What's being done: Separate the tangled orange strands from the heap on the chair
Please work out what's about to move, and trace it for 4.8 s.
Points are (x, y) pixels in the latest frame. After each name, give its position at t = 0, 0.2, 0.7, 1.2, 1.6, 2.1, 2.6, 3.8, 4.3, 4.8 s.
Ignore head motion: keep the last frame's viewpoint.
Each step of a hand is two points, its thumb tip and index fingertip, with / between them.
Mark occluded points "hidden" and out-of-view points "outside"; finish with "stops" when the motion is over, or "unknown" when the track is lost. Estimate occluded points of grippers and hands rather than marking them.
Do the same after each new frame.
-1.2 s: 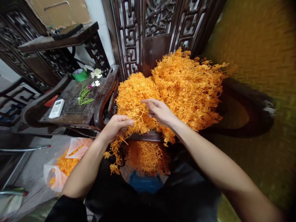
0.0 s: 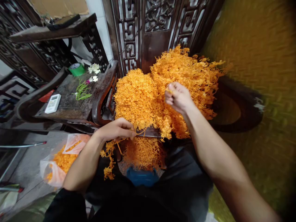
branched orange strand: (116, 142) (116, 141) (117, 138) (118, 142) (128, 127) (138, 122) (140, 125) (130, 128) (126, 129) (126, 125)
left hand: (137, 135)/(132, 140) (137, 129)/(133, 135) (137, 132)/(132, 137) (140, 136)/(134, 140) (138, 111)/(131, 107) (136, 114)/(134, 105) (145, 114)/(140, 110) (133, 103)/(125, 106) (139, 115)/(133, 112) (132, 106)/(127, 105)
right hand: (166, 86)/(169, 89) (150, 100)/(147, 100) (138, 118)/(142, 120) unknown

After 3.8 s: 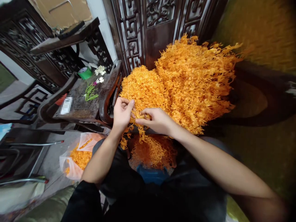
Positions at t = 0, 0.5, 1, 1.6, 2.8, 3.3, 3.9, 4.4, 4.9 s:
branched orange strand: (135, 125) (131, 126) (131, 122) (136, 119) (129, 124) (126, 128) (133, 128) (134, 125) (130, 126)
left hand: (137, 99)/(129, 103) (143, 110)/(137, 109) (136, 103)/(131, 102) (140, 101)/(135, 100) (142, 117)/(139, 116) (136, 105)/(131, 109) (143, 106)/(135, 108) (140, 103)/(132, 106) (139, 102)/(131, 105)
right hand: (136, 117)/(142, 119) (161, 88)/(162, 95) (148, 102)/(154, 109) (140, 105)/(144, 112) (141, 105)/(145, 108) (153, 97)/(150, 93) (143, 92)/(141, 93) (148, 91)/(148, 91) (152, 86)/(154, 93)

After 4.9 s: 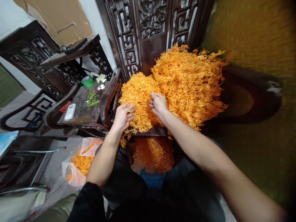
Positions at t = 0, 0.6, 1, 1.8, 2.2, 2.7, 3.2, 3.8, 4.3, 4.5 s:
branched orange strand: (129, 128) (128, 129) (119, 133) (110, 106) (122, 120) (134, 112) (133, 121) (141, 115) (147, 113) (149, 117)
left hand: (137, 105)/(130, 109) (138, 120)/(134, 123) (131, 116)/(128, 120) (109, 98)/(110, 102) (121, 102)/(125, 101) (137, 114)/(136, 105) (131, 112)/(128, 108) (131, 112)/(134, 104) (142, 120)/(135, 126) (144, 127)/(139, 131)
right hand: (148, 92)/(151, 97) (133, 117)/(136, 120) (149, 92)/(150, 92) (130, 109)/(128, 97) (129, 117)/(130, 119) (137, 112)/(140, 118) (130, 116)/(133, 108) (143, 104)/(143, 100) (151, 98)/(153, 93) (150, 97)/(153, 95)

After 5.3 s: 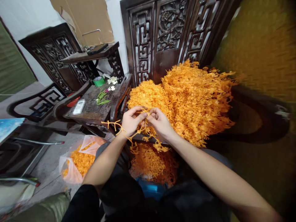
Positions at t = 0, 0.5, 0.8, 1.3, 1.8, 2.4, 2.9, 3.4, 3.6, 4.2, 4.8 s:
branched orange strand: (139, 128) (140, 130) (154, 137) (156, 135) (153, 132) (146, 120) (143, 117) (131, 113) (135, 118) (148, 116) (131, 117)
left hand: (149, 113)/(145, 110) (151, 114)/(144, 115) (152, 116)/(147, 112) (153, 121)/(150, 120) (149, 122)/(146, 121) (146, 118)/(143, 116) (144, 113)/(138, 109) (135, 110)/(134, 108) (139, 109)/(133, 111) (150, 117)/(154, 108) (132, 115)/(129, 111)
right hand: (144, 115)/(148, 114) (143, 121)/(145, 104) (153, 110)/(154, 102) (153, 107)/(156, 101) unknown

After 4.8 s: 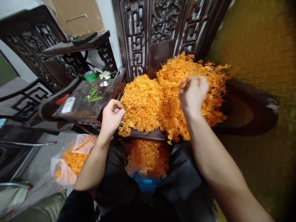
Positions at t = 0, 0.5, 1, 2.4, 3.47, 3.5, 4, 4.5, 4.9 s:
branched orange strand: (124, 114) (113, 96) (122, 100) (131, 106) (126, 105) (126, 105) (116, 96) (127, 109) (128, 105)
left hand: (125, 111)/(121, 107) (113, 105)/(110, 103) (130, 109)/(119, 98) (134, 107)/(125, 98) (131, 103)/(125, 101) (129, 102)/(122, 100) (119, 92)/(114, 98) (143, 106)/(136, 107) (136, 104)/(131, 104)
right hand: (189, 77)/(181, 77) (128, 93)/(132, 89) (129, 111)/(132, 111) (138, 108)/(141, 114) (167, 86)/(155, 89) (167, 86)/(155, 89) (123, 131)/(133, 137) (152, 102)/(145, 98) (176, 80)/(171, 92)

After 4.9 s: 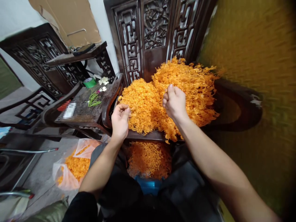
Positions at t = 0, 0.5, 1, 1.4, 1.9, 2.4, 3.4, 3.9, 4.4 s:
branched orange strand: (124, 107) (135, 115) (123, 111) (68, 117) (152, 138) (148, 156) hidden hidden hidden
branched orange strand: hidden hidden hidden hidden hidden (201, 77) (218, 46) outside (151, 124)
left hand: (132, 106)/(127, 107) (145, 117)/(138, 117) (131, 110)/(127, 113) (86, 109)/(84, 113) (150, 166)/(155, 164) (146, 160)/(145, 162) (197, 95)/(187, 79) (189, 93)/(181, 77) (142, 114)/(141, 102)
right hand: (166, 84)/(163, 94) (164, 82)/(160, 91) (132, 117)/(132, 121) (134, 113)/(133, 116) (128, 94)/(127, 84) (211, 67)/(218, 60) (256, 22)/(246, 24) outside (138, 120)/(139, 117)

